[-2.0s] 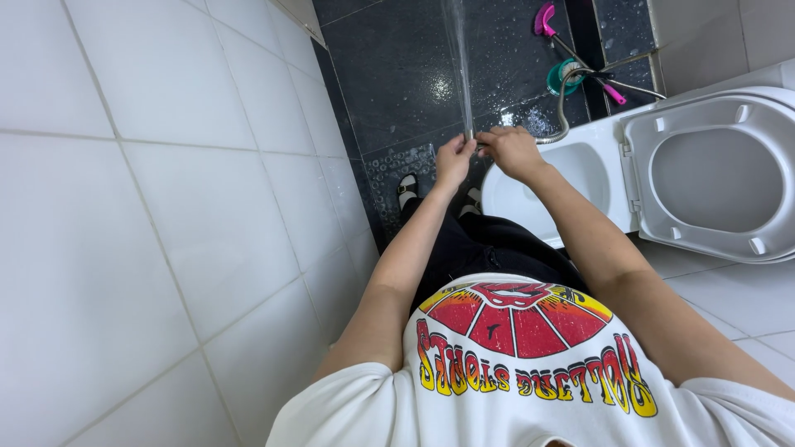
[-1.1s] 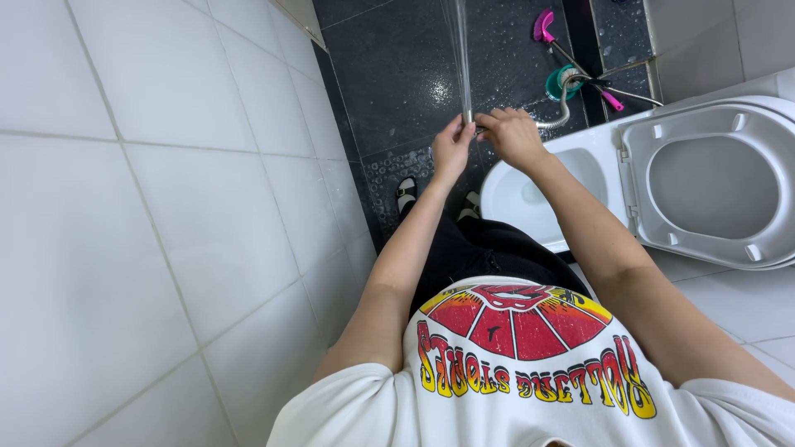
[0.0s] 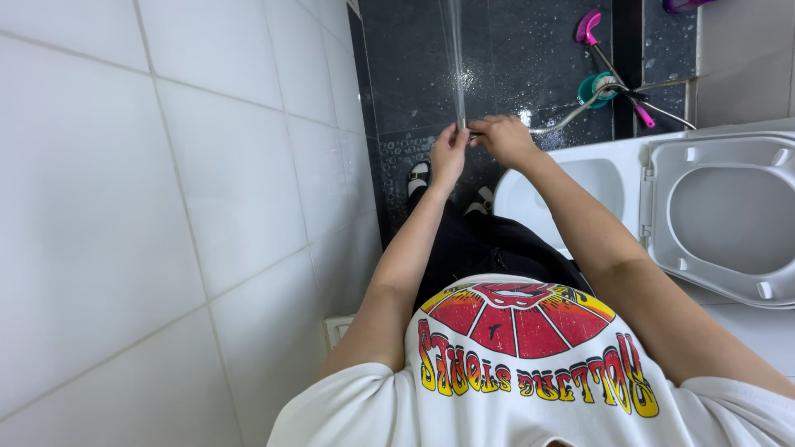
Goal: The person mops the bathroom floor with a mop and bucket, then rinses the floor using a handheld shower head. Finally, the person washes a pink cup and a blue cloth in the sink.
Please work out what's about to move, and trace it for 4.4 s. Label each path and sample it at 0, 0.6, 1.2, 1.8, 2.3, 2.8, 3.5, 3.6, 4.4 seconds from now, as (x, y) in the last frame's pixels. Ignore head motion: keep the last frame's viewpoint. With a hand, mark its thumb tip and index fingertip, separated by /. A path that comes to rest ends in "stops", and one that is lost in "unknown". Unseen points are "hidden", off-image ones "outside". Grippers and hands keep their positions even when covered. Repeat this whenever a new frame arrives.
chrome handheld sprayer: (466, 128) (474, 176) (461, 185) (459, 162) (490, 152) (519, 143) (529, 118) (528, 121) (503, 21)
left hand: (466, 129)/(461, 124) (472, 171)/(475, 175) (459, 179)/(462, 184) (457, 158)/(458, 156) (487, 148)/(489, 148) (516, 140)/(518, 140) (528, 121)/(526, 110) (527, 125)/(526, 117) (505, 20)/(506, 17)
right hand: (471, 144)/(470, 128) (478, 182)/(475, 173) (465, 189)/(461, 180) (465, 170)/(461, 158) (490, 161)/(490, 151) (516, 153)/(520, 143) (532, 135)/(536, 119) (530, 139)/(533, 126) (508, 31)/(509, 16)

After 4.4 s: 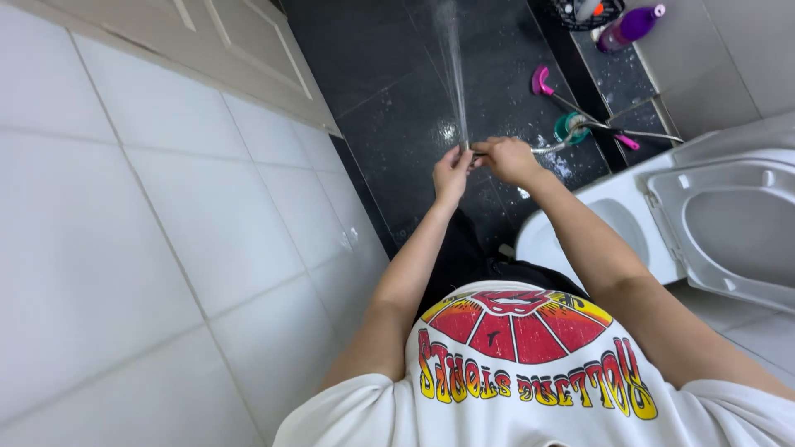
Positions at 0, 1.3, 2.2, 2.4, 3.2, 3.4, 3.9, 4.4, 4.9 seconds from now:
chrome handheld sprayer: (470, 150) (645, 45) (777, 18) (780, 22) outside outside outside outside outside
left hand: (471, 148)/(471, 142) (654, 41)/(652, 41) outside/(763, 35) outside/(767, 41) (758, 57)/(774, 35) (778, 50)/(778, 37) (779, 46)/(784, 26) outside outside
right hand: (477, 160)/(474, 146) (628, 59)/(668, 50) (773, 23)/(791, 22) (781, 22)/outside outside outside outside outside outside

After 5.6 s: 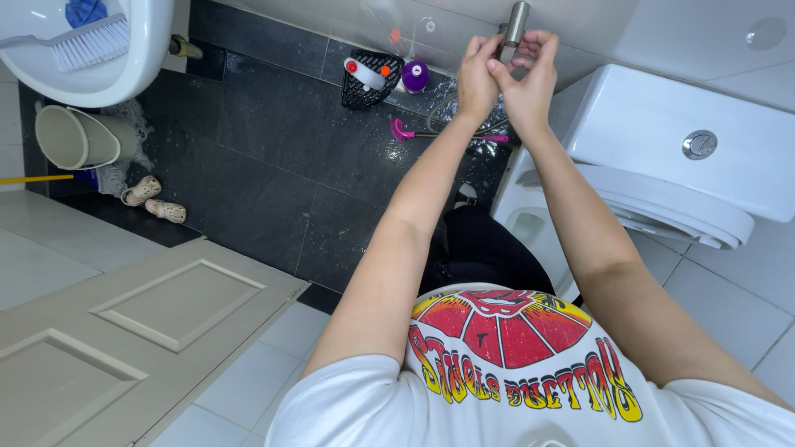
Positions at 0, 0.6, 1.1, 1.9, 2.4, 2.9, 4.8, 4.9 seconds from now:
chrome handheld sprayer: (514, 29) (513, 49) (517, 46) (528, 44) (528, 44) hidden hidden hidden
left hand: (502, 61)/(503, 34) (502, 67)/(508, 39) (506, 56)/(513, 29) (415, 122)/(402, 101) (229, 158)/(222, 149) (110, 164)/(111, 155) outside outside
right hand: (491, 59)/(524, 38) (498, 69)/(513, 42) (503, 63)/(520, 33) (445, 109)/(462, 83) (250, 155)/(247, 139) (128, 145)/(126, 132) unknown

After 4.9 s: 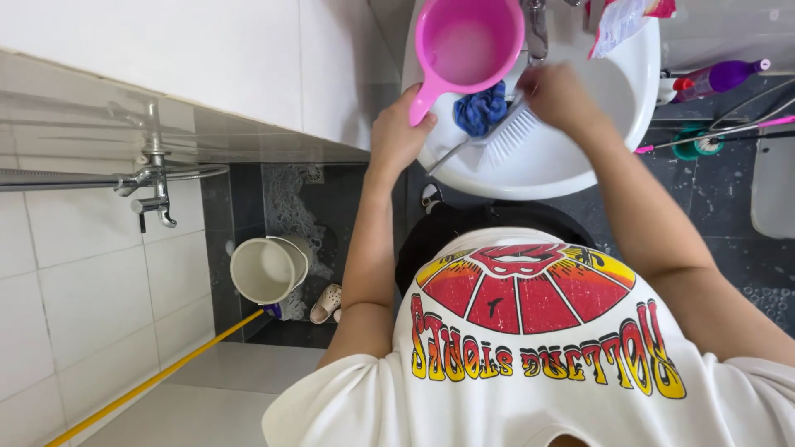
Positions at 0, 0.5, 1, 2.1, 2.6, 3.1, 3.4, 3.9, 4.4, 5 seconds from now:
pink plastic dipper cup: (467, 43) (497, 91) (491, 108) (536, 84) (523, 89) (536, 85) stops
white scrub brush: (502, 134) (553, 134) (553, 124) (568, 138) stops
blue cloth: (479, 110) (505, 137) hidden (552, 117) stops
light pink sponge: hidden hidden hidden hidden hidden (514, 40) (519, 91) (522, 93) (525, 94) (514, 81)
left hand: (436, 118)/(424, 83) (445, 144)/(444, 116) (444, 148)/(447, 124) (527, 93)/(521, 67) (522, 75)/(518, 56) (446, 35)/(511, 18) (523, 90)/(521, 70) (507, 108)/(513, 104) (506, 97)/(509, 86) (500, 115)/(504, 112)
right hand: (529, 91)/(519, 84) (515, 165)/(510, 156) (526, 150)/(518, 123) (642, 11)/outside (554, 9)/outside (563, 43)/(548, 20) (555, 107)/(540, 95) (566, 122)/(561, 105) (546, 103)/(547, 83) (561, 99)/(540, 89)

